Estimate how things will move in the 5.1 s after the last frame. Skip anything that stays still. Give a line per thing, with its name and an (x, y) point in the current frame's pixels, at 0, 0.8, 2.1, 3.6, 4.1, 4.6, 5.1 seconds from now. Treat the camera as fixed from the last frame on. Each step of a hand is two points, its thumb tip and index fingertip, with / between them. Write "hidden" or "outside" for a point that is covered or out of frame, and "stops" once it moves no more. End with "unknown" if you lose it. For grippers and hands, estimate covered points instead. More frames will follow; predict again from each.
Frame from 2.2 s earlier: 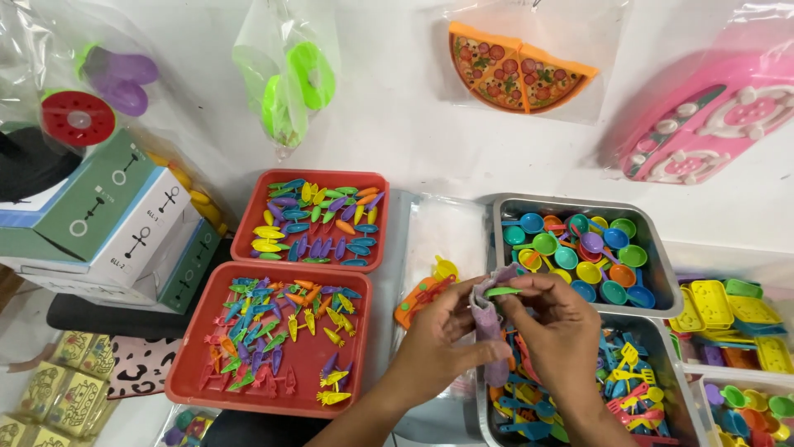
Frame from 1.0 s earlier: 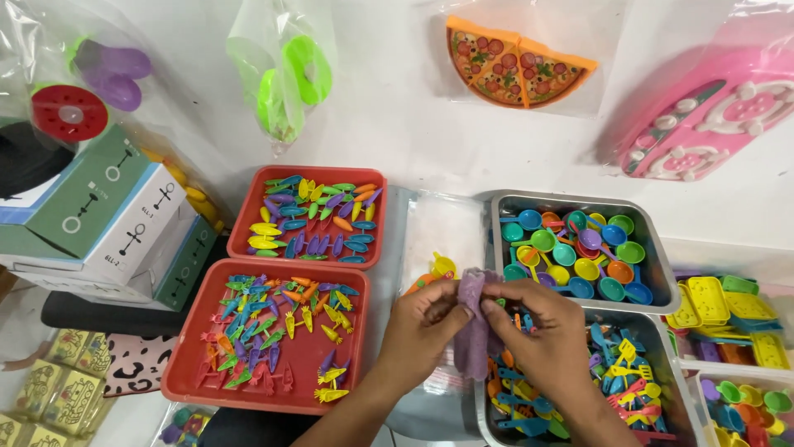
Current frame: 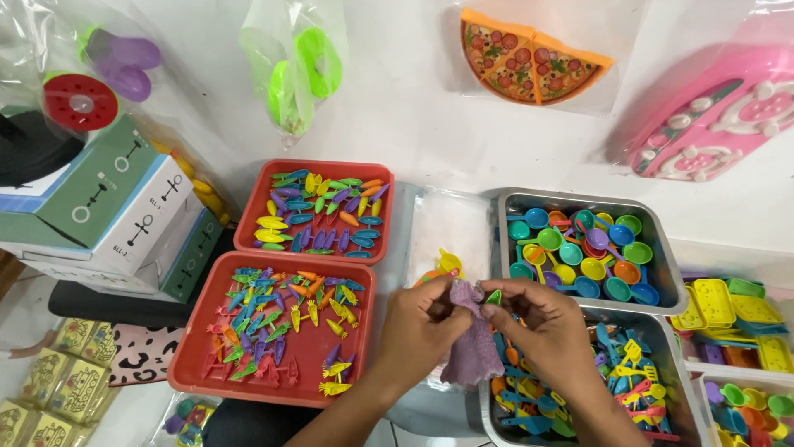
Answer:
purple cloth: (471, 335) (472, 317) (419, 261) (487, 285) (504, 269) (485, 303) (473, 289)
small green toy vegetable: (494, 297) (494, 293) hidden (414, 321) hidden hidden hidden
small yellow toy vegetable: (339, 309) (339, 309) (339, 309) hidden (445, 287) hidden hidden
left hand: (463, 314)/(472, 303) (471, 308)/(478, 286) (399, 251)/(408, 243) (319, 322)/(321, 316) (447, 309)/(430, 307) (475, 299)/(472, 300) (462, 309)/(473, 292)
right hand: (487, 316)/(480, 289) (490, 312)/(492, 271) (480, 308)/(487, 269) (507, 289)/(501, 271) (512, 287)/(521, 265) (553, 285)/(505, 304) (491, 300)/(484, 277)

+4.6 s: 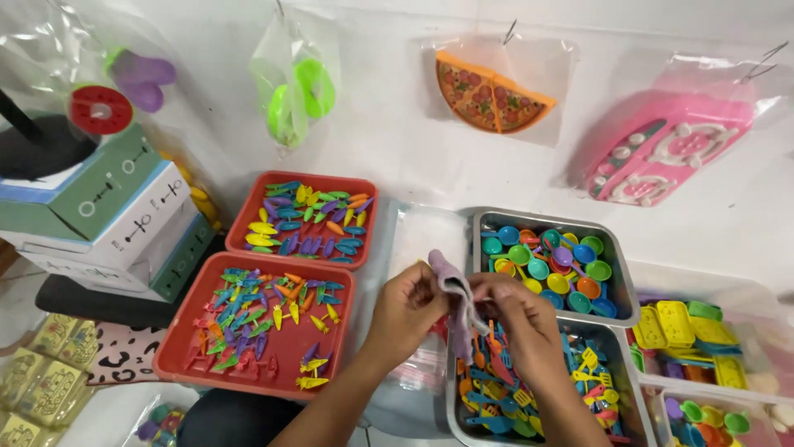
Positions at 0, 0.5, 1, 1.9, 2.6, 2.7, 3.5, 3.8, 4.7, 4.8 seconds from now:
left hand: (449, 299)/(446, 299) (436, 308)/(447, 292) (425, 316)/(448, 283) (431, 313)/(447, 279) (438, 313)/(439, 270) (440, 312)/(440, 270) (433, 302)/(435, 273) (421, 304)/(429, 266) (430, 304)/(443, 277) (432, 304)/(444, 277)
right hand: (516, 287)/(474, 304) (464, 302)/(459, 280) (462, 315)/(469, 285) (459, 316)/(470, 300) (470, 299)/(468, 290) (476, 298)/(471, 284) (459, 309)/(460, 290) (458, 318)/(460, 288) (461, 315)/(453, 301) (464, 314)/(457, 299)

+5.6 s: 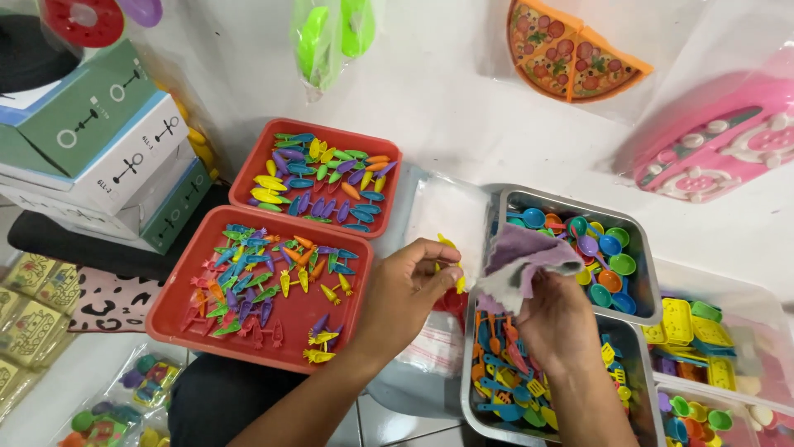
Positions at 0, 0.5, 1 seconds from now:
purple cloth: (524, 263) (564, 260) (520, 228)
small yellow toy vegetable: (459, 282) (442, 314) (442, 314)
left hand: (456, 272)/(457, 258) (460, 282)/(455, 252) (406, 304)/(419, 251)
right hand: (545, 270)/(526, 254) (599, 251)/(588, 255) (523, 224)/(531, 222)

